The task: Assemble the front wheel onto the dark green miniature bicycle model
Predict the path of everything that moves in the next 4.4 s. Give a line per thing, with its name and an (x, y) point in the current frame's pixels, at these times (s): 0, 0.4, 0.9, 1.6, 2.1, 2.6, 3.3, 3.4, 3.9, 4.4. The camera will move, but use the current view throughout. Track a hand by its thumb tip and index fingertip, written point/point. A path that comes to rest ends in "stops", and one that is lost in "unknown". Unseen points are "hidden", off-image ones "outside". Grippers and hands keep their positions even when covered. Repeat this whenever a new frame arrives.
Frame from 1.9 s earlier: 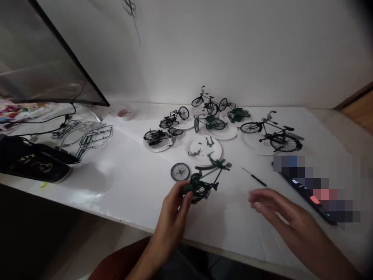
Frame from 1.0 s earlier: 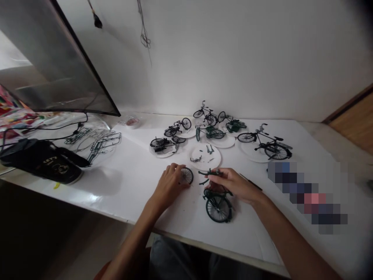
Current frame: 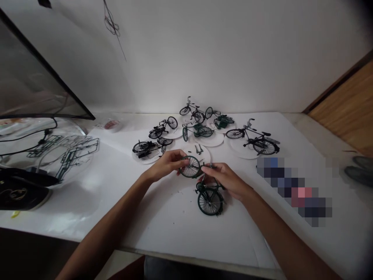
left hand: (191, 162)/(189, 163) (192, 162)/(192, 163) (194, 162)/(192, 164) (194, 162)/(194, 165) (194, 163)/(193, 165) (195, 163)/(194, 165) (196, 165)/(195, 165) (197, 168)/(194, 165) (197, 170)/(196, 167) (193, 165)/(192, 165)

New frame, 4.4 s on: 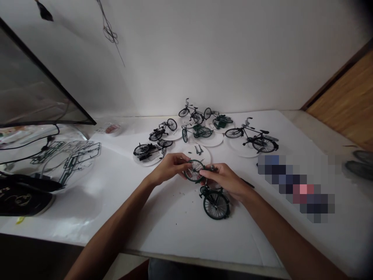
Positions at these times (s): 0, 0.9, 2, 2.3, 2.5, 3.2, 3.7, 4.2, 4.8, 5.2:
dark green miniature bicycle: (214, 193) (214, 192) (226, 173) (224, 173) (222, 174) (216, 177) (215, 177) (214, 178) stops
miniature spoked front wheel: (194, 170) (195, 171) (218, 150) (215, 151) (213, 151) (209, 153) (208, 153) (206, 154) stops
left hand: (193, 165)/(193, 165) (193, 165)/(192, 165) (202, 164)/(199, 168) (197, 162)/(199, 165) (195, 164)/(198, 165) (204, 167)/(202, 175) (207, 169)/(205, 173) stops
right hand: (201, 170)/(198, 175) (201, 171)/(198, 175) (222, 152)/(222, 156) (220, 153)/(220, 156) (218, 153)/(218, 156) (214, 156)/(212, 159) (213, 156)/(211, 159) (212, 157)/(210, 160) stops

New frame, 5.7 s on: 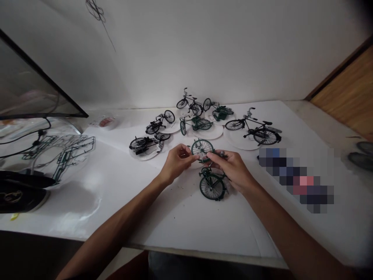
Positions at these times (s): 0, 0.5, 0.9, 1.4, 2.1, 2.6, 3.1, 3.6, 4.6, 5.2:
dark green miniature bicycle: (212, 175) (211, 178) (212, 179) (218, 173) (221, 170) (218, 171) (214, 174) (213, 175) (217, 174) (217, 177)
miniature spoked front wheel: (202, 151) (200, 154) (200, 154) (208, 147) (213, 145) (210, 147) (204, 150) (203, 152) (205, 151) (202, 153)
left hand: (201, 154)/(191, 155) (203, 155)/(196, 156) (201, 153)/(195, 156) (177, 147)/(178, 148) (187, 152)/(188, 150) (195, 152)/(196, 155) (197, 152)/(199, 153) (199, 152)/(199, 151) (202, 154)/(199, 151) (206, 162)/(202, 143)
right hand: (208, 153)/(206, 156) (206, 156)/(202, 159) (206, 155)/(203, 158) (214, 150)/(212, 153) (219, 146)/(216, 150) (215, 148)/(213, 151) (209, 152)/(207, 156) (208, 153)/(205, 155) (210, 156)/(209, 157) (208, 158)/(207, 162)

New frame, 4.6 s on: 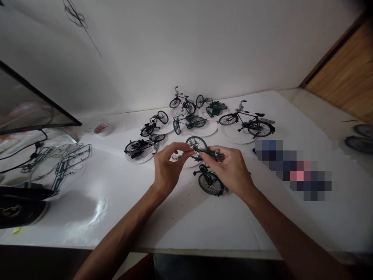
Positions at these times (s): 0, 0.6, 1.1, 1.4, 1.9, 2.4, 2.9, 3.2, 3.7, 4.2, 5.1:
dark green miniature bicycle: (210, 171) (209, 175) (208, 174) (207, 174) (208, 173) (207, 172) (205, 172) (205, 170) (202, 167) (206, 177) (209, 168)
miniature spoked front wheel: (196, 149) (193, 152) (191, 151) (190, 153) (191, 152) (191, 153) (190, 154) (191, 155) (188, 149) (195, 152) (199, 156)
left hand: (194, 152)/(191, 150) (197, 160)/(193, 141) (197, 165)/(189, 145) (196, 166)/(187, 147) (195, 164)/(189, 146) (195, 166)/(188, 147) (196, 167)/(188, 150) (196, 165)/(190, 150) (196, 156)/(185, 146) (195, 155)/(195, 149) (206, 178)/(199, 143)
right hand: (201, 154)/(201, 155) (200, 156)/(200, 160) (200, 158)/(201, 161) (199, 159)/(199, 161) (201, 159)/(200, 157) (199, 160)/(199, 156) (200, 161)/(200, 158) (201, 160)/(200, 156) (197, 167)/(192, 161) (201, 159)/(195, 159) (204, 151)/(203, 151)

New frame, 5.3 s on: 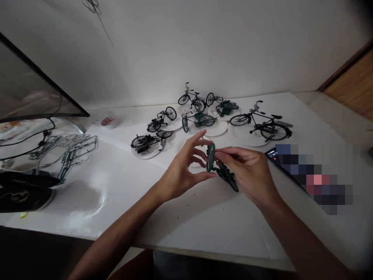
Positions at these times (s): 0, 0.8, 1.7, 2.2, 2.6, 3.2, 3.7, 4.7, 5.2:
dark green miniature bicycle: (223, 170) (223, 175) (226, 176) (226, 175) (225, 184) (229, 193) (233, 192) (217, 176) (221, 178)
miniature spoked front wheel: (210, 158) (208, 158) (209, 159) (210, 160) (214, 164) (216, 170) (216, 167) (215, 164) (212, 166)
thin metal axle pin: hidden hidden hidden (216, 163) (221, 167) (223, 174) (222, 171) hidden hidden
left hand: (216, 178)/(208, 132) (219, 178)/(214, 141) (219, 182)/(215, 141) (219, 183)/(216, 142) (219, 189)/(222, 145) (220, 196)/(227, 152) (218, 191)/(225, 152) (210, 164)/(213, 161) (206, 167)/(211, 167)
right hand: (215, 153)/(214, 152) (217, 157)/(213, 158) (217, 157)/(215, 163) (218, 164)/(218, 166) (218, 169)/(222, 166) (221, 179)/(222, 173) (218, 175)/(221, 172) (219, 168)/(226, 168) (216, 170)/(221, 172)

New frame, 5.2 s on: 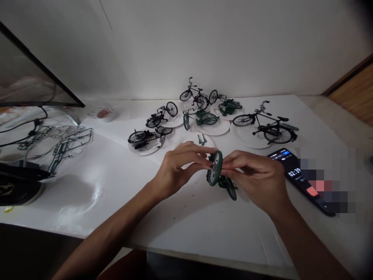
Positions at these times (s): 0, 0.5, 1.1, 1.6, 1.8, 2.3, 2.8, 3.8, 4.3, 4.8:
dark green miniature bicycle: (224, 181) (209, 159) (225, 183) (211, 174) (208, 173) (205, 173) (202, 186) (207, 190) (218, 184) (227, 187)
miniature spoked front wheel: (215, 168) (213, 157) (216, 168) (217, 158) (215, 158) (210, 159) (208, 161) (212, 159) (212, 168) (214, 162)
left hand: (209, 169)/(214, 169) (207, 159)/(212, 157) (215, 170)/(215, 169) (211, 162)/(214, 158) (210, 161)/(212, 156) (205, 155)/(200, 153) (209, 155)/(202, 154) (198, 149)/(201, 151) (209, 171)/(212, 166) (182, 147)/(182, 147)
right hand: (220, 172)/(225, 175) (216, 162)/(211, 157) (219, 169)/(225, 170) (220, 161)/(220, 158) (220, 164)/(218, 158) (219, 162)/(222, 158) (206, 170)/(206, 164) (209, 163)/(211, 162) (219, 172)/(213, 167) (218, 167)/(216, 163)

